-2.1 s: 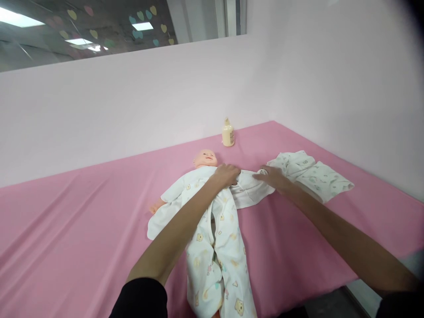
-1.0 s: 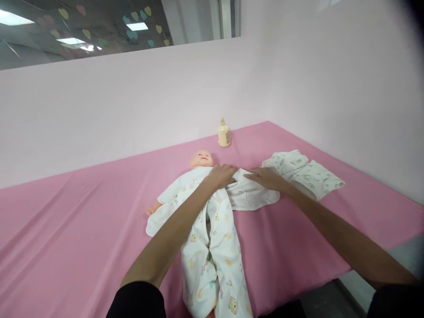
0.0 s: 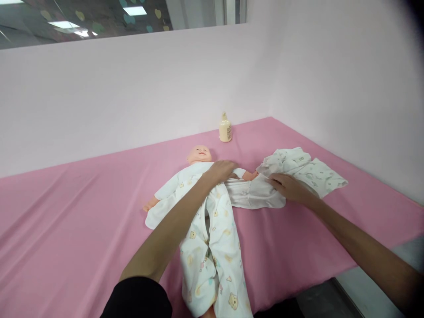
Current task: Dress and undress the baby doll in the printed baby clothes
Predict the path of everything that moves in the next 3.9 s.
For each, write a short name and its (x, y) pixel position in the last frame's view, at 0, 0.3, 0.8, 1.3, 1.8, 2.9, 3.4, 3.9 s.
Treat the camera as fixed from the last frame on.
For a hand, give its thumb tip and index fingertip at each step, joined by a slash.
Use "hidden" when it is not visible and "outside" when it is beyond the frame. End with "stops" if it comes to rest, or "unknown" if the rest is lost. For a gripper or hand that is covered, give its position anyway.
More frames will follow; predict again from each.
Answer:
plain white baby shirt: (253, 194) (251, 195) (252, 195) (245, 195) (239, 196) (248, 197) stops
left hand: (238, 177)/(237, 172) (238, 177)/(237, 171) (238, 176)/(237, 171) (240, 174)/(238, 168) (237, 170)/(235, 163) (187, 180)/(194, 181) (188, 179)/(201, 185) (189, 178)/(205, 183)
right hand: (270, 180)/(273, 187) (265, 186)/(272, 193) (270, 188)/(281, 194) (255, 183)/(258, 188) (249, 183)/(249, 183) (214, 175)/(209, 179) (214, 171)/(206, 182) (219, 166)/(207, 180)

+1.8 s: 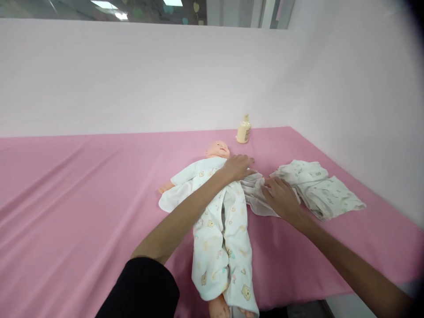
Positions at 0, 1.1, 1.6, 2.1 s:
baby doll: (214, 172) (218, 171) (219, 170) (221, 167)
plain white baby shirt: (257, 195) (270, 198) stops
left hand: (254, 171)/(253, 164) (205, 171)/(210, 174) (208, 170)/(216, 179) (209, 170)/(220, 178)
right hand: (264, 186)/(263, 186) (233, 171)/(226, 174) (233, 168)/(222, 177) (238, 164)/(223, 175)

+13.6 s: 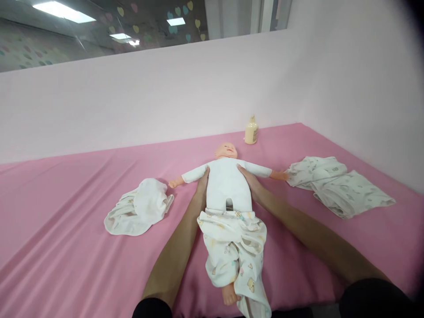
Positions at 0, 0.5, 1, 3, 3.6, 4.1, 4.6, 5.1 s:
baby pants with yellow bear print: (234, 245) (234, 245) (235, 245) (242, 265) (242, 280) (247, 300) (252, 315) (251, 311)
right hand: (239, 166)/(232, 170) (241, 167)/(236, 171) (249, 198)/(244, 199) (261, 273)/(258, 230) (261, 310)/(258, 244) (268, 317)/(262, 272) outside/(264, 293) outside/(258, 284)

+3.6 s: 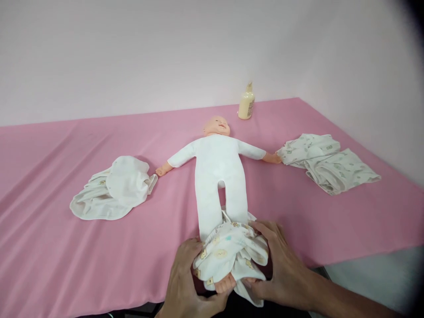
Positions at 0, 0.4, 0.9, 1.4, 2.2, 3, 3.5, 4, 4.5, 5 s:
baby pants with yellow bear print: (231, 254) (236, 270) (240, 282) (239, 279) (238, 276) (238, 281) (240, 286) (245, 295) (218, 211) hidden
left hand: (223, 274)/(203, 243) (212, 282)/(204, 259) unknown
right hand: (250, 282)/(251, 225) (258, 290)/(254, 250) (256, 304)/(255, 269) (252, 300)/(249, 261) (251, 290)/(253, 236) (251, 280)/(247, 239) (257, 304)/(249, 250) outside/(263, 256) (296, 211)/(249, 164) (302, 15)/outside

